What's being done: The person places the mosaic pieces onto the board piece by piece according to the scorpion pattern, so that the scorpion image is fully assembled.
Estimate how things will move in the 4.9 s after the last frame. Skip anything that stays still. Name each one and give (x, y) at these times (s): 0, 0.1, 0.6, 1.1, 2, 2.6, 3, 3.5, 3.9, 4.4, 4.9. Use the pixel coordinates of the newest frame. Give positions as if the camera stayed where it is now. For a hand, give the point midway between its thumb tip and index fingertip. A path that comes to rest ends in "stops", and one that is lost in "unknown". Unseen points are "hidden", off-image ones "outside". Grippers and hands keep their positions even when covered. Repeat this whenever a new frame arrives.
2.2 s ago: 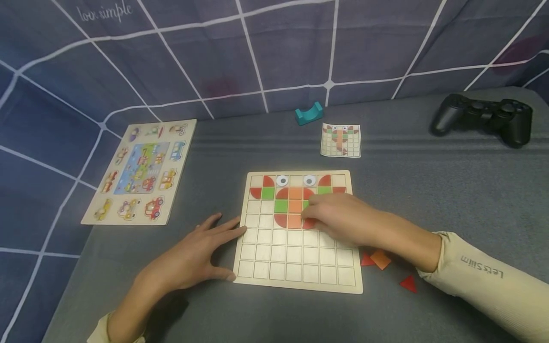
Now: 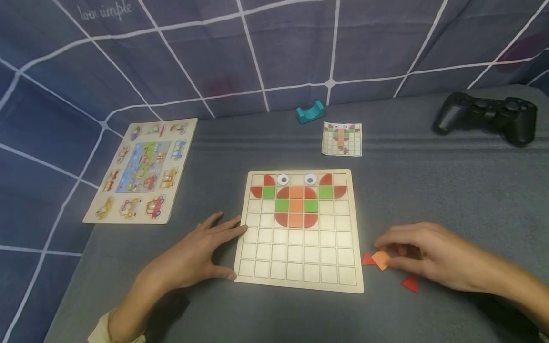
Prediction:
orange square tile: (381, 259) (382, 259) (384, 260) (384, 260) (324, 244) (295, 235) stops
right hand: (379, 261) (381, 264) (380, 270) (381, 270) (322, 250) (300, 239) (297, 240) (301, 239) (333, 238) (388, 244) (403, 260)

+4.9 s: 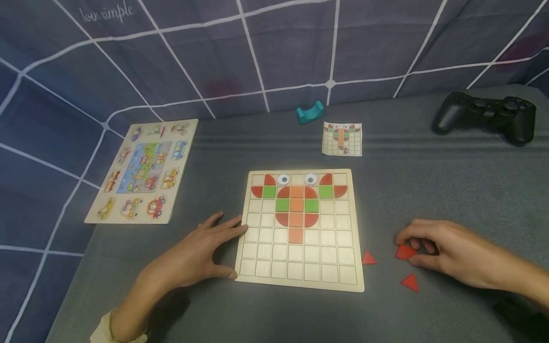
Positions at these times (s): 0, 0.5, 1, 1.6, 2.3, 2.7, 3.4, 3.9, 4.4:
red quarter-circle tile: (406, 252) (405, 253) (398, 246) (356, 240) (299, 249) stops
right hand: (403, 259) (408, 259) (389, 251) (349, 245) (298, 257) stops

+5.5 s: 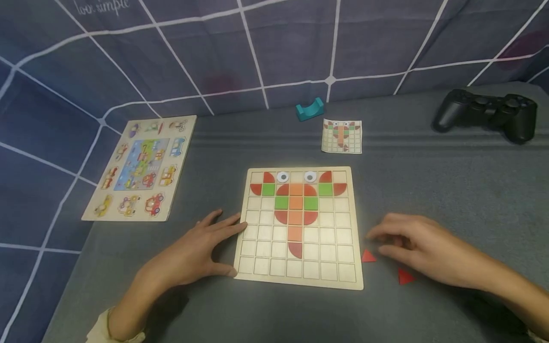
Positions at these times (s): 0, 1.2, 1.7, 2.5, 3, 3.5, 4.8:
red triangle tile: (368, 257) (368, 257) (368, 252) (317, 255) (310, 255) stops
right hand: (370, 248) (367, 265) (366, 260) (318, 261) (312, 259) (311, 260) (317, 259)

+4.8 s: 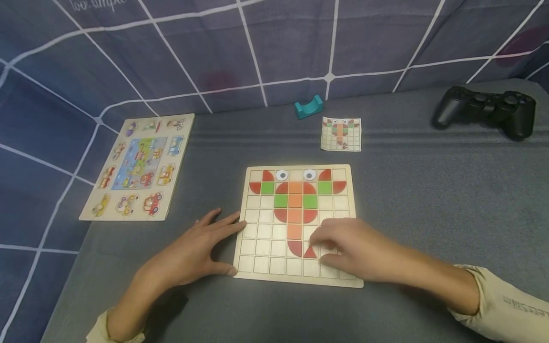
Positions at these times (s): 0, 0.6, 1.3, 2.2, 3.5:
red triangle tile: (403, 276) (403, 276) (405, 272) (356, 263) hidden
right hand: (317, 258) (394, 279) (400, 285) (350, 274) unknown

